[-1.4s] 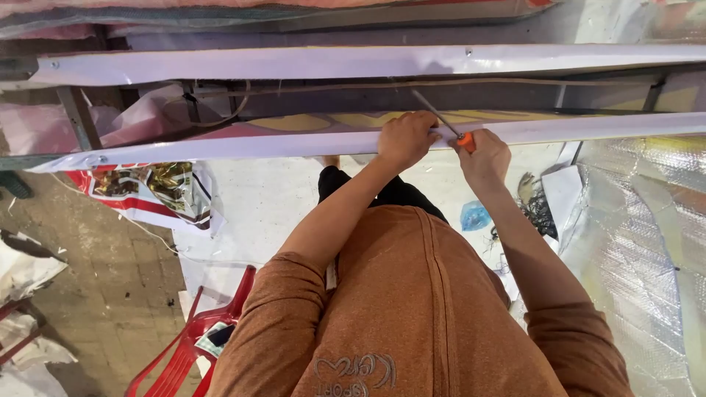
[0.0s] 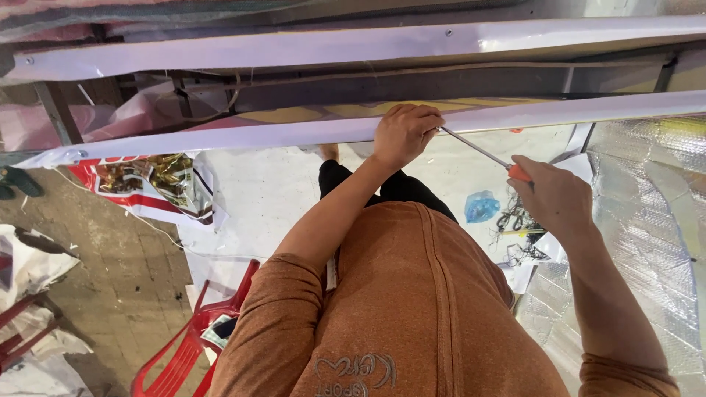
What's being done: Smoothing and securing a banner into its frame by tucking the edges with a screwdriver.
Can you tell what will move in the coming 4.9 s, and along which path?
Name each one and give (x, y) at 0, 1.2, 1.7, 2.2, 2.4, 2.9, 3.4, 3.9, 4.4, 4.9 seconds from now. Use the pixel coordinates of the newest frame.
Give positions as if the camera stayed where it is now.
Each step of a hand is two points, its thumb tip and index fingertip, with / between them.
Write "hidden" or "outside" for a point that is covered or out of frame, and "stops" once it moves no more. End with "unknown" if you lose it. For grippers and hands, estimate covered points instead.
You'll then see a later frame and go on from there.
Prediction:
orange and blue screwdriver: (511, 169) (522, 149) (525, 154) (522, 154) (522, 153) (521, 130) (522, 127) (523, 134) (517, 149) (429, 115)
left hand: (436, 125)/(441, 123) (439, 128)/(443, 125) (439, 124)/(444, 125) (439, 123)/(446, 125) (440, 121)/(445, 124) (440, 124)/(446, 125) (438, 125)/(442, 125) (437, 123)/(441, 125) (443, 130)/(439, 121) (428, 130)/(421, 115)
right hand: (514, 181)/(517, 161) (527, 151)/(544, 160) (531, 160)/(548, 169) (527, 162)/(545, 169) (530, 157)/(545, 165) (535, 135)/(543, 121) (543, 110)/(551, 123) (532, 132)/(551, 138) (507, 165)/(519, 150) (431, 129)/(443, 123)

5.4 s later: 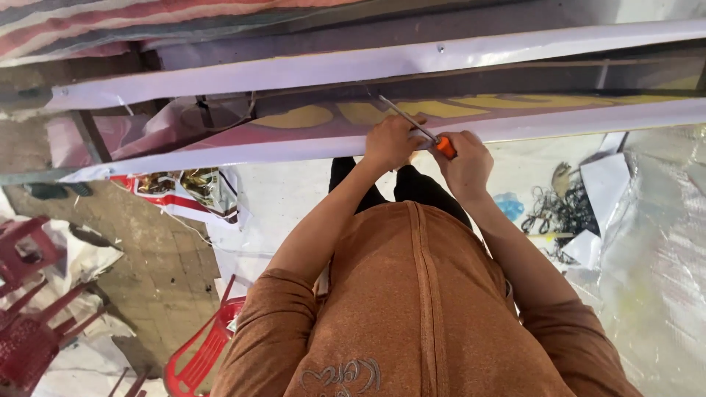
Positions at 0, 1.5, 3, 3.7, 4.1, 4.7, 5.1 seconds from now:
orange and blue screwdriver: (432, 138) (445, 134) (475, 146) (481, 160) (471, 154) (461, 137) (489, 124)
left hand: (422, 140)/(423, 124) (427, 139)/(423, 132) (427, 133)/(420, 132) (433, 136)/(423, 144) (427, 137)/(417, 134) stops
right hand: (430, 148)/(440, 139) (434, 149)/(445, 158) (446, 157)/(448, 155) (450, 169)/(450, 166) (442, 164)/(443, 160) (440, 148)/(442, 143) (462, 137)/(463, 130)

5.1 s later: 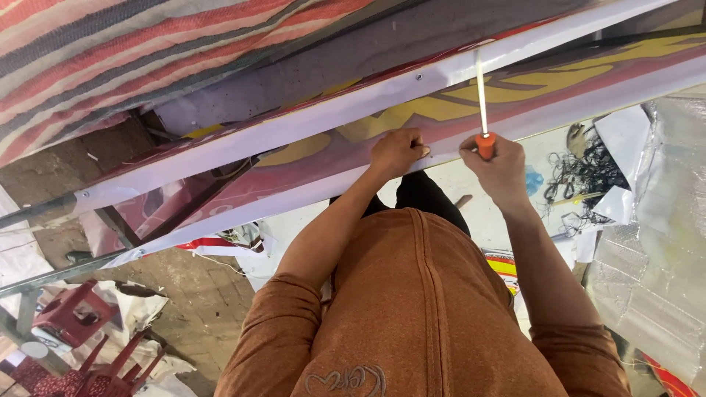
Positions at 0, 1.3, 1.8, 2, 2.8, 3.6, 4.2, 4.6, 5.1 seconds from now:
orange and blue screwdriver: (485, 135) (425, 116) (425, 116) (428, 119) (456, 151) (454, 150) stops
right hand: (462, 152)/(461, 144) (443, 121)/(446, 119) (441, 120)/(446, 118) (440, 120)/(446, 120) (438, 168)/(441, 163) (440, 168)/(443, 163) (438, 162)/(446, 162) (437, 163)/(447, 161) (433, 165)/(439, 161)

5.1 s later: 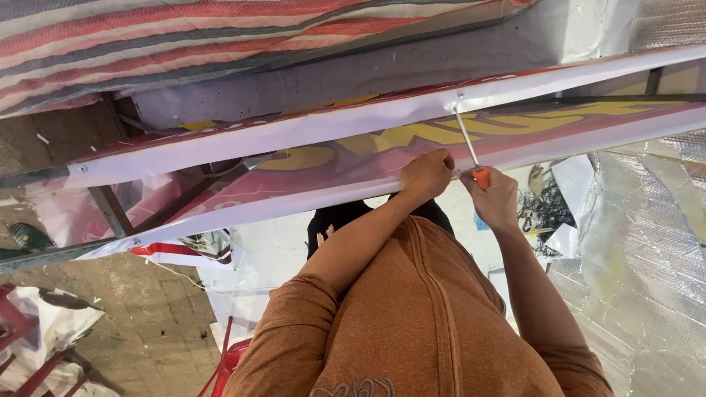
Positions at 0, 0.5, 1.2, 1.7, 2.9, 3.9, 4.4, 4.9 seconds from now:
orange and blue screwdriver: (478, 167) (476, 163) (470, 158) (512, 166) (523, 211) (534, 203) stops
left hand: (447, 169)/(453, 170) (447, 170)/(453, 169) (446, 169)/(452, 170) (453, 172)/(457, 170) (452, 175)/(457, 172) (461, 181)/(459, 169) (466, 180)/(466, 169) (469, 181)/(468, 172)
right hand: (461, 179)/(466, 177) (463, 180)/(465, 176) (457, 181)/(464, 176) (494, 182)/(509, 181) (547, 225)/(538, 221) (561, 218)/(554, 226) (564, 218)/(559, 227) (555, 214)/(552, 227)

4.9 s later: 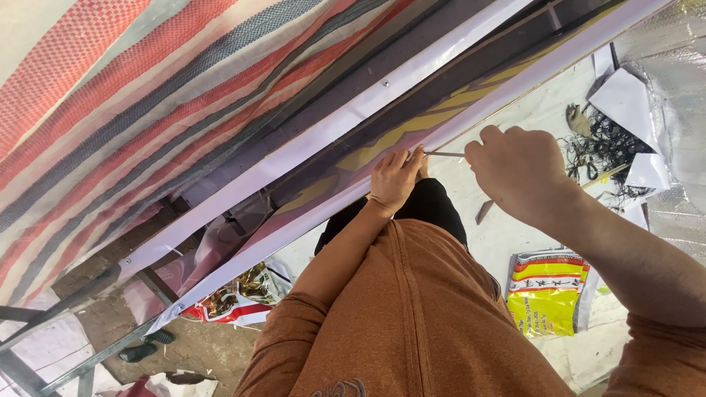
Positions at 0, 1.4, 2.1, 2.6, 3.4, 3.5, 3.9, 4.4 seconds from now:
right hand: (491, 158)/(495, 171) (469, 162)/(491, 137) (473, 169)/(489, 147) (478, 166)/(474, 155) (471, 172)/(492, 148) (475, 178)/(474, 150) (470, 172)/(495, 158) (473, 185)/(470, 162)

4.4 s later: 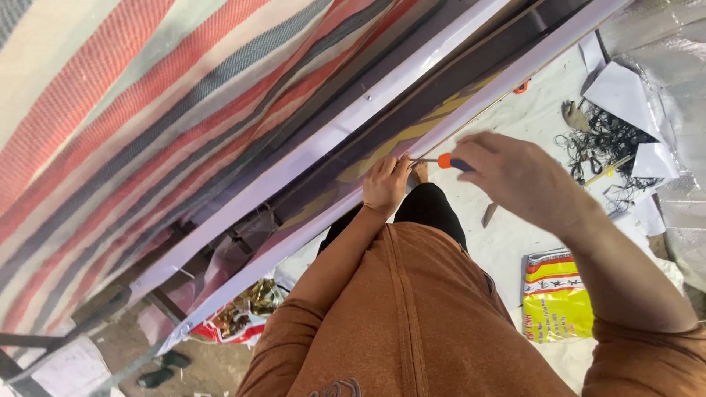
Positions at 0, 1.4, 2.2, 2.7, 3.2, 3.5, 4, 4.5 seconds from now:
orange and blue screwdriver: (446, 161) (435, 155) outside outside outside outside outside outside
left hand: (407, 162)/(407, 157) (412, 164)/(406, 153) (410, 170)/(395, 149) (503, 156)/(494, 137) (523, 85)/(518, 59) (551, 26)/(525, 26) (597, 5)/(580, 16) (596, 7)/(583, 18)
right hand: (457, 182)/(452, 159) (436, 171)/(450, 144) outside outside outside outside outside outside

